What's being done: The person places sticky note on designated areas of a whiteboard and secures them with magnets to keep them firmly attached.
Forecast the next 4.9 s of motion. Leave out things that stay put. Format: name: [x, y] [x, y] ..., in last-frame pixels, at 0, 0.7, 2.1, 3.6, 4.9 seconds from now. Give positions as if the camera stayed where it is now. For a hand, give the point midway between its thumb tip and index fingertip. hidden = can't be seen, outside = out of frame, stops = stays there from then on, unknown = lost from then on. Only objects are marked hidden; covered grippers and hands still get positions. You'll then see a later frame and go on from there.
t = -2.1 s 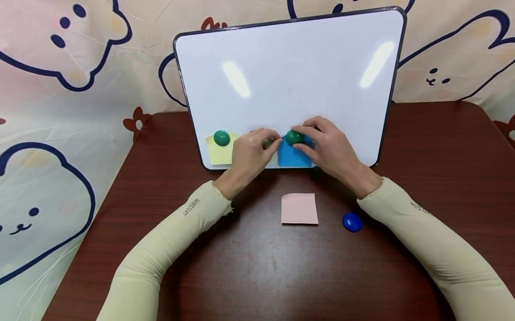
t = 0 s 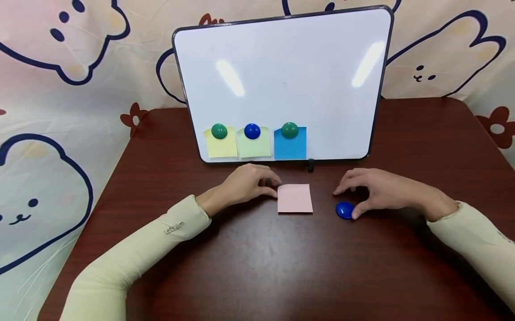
pink sticky note: [295, 199] [295, 199] [294, 199] [289, 176] [308, 151]
round blue magnet: [345, 210] [345, 210] [340, 199] [342, 192] [341, 195]
left hand: [275, 190] [276, 189] [277, 188] [274, 160] [289, 140]
right hand: [336, 207] [338, 211] [334, 200] [336, 193] [335, 196]

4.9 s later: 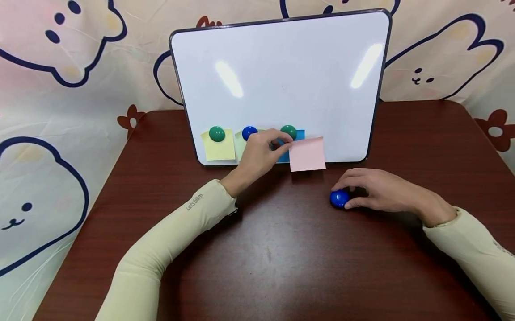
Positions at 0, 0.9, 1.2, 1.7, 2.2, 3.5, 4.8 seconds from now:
pink sticky note: [307, 154] [319, 151] [322, 147] [327, 144] stops
round blue magnet: [340, 199] [339, 199] [339, 200] [340, 198] [341, 198] [342, 194] [342, 181]
left hand: [287, 143] [300, 140] [302, 137] [307, 132] stops
right hand: [334, 199] [333, 200] [333, 200] [334, 199] [335, 199] [337, 196] [339, 185]

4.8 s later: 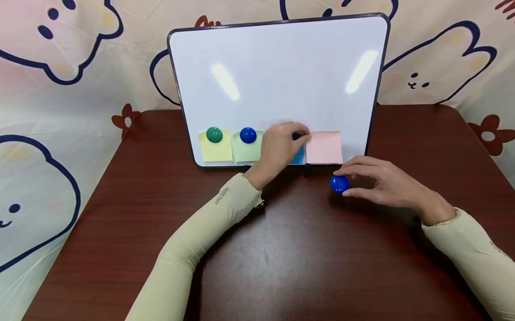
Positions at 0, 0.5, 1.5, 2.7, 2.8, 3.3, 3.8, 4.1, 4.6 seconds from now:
round blue magnet: [340, 184] [340, 177] [337, 162] [329, 149] [328, 148] [329, 144] [328, 140] [328, 139] [326, 135]
right hand: [337, 187] [338, 181] [336, 166] [327, 152] [326, 151] [325, 147] [325, 144] [324, 143] [324, 138]

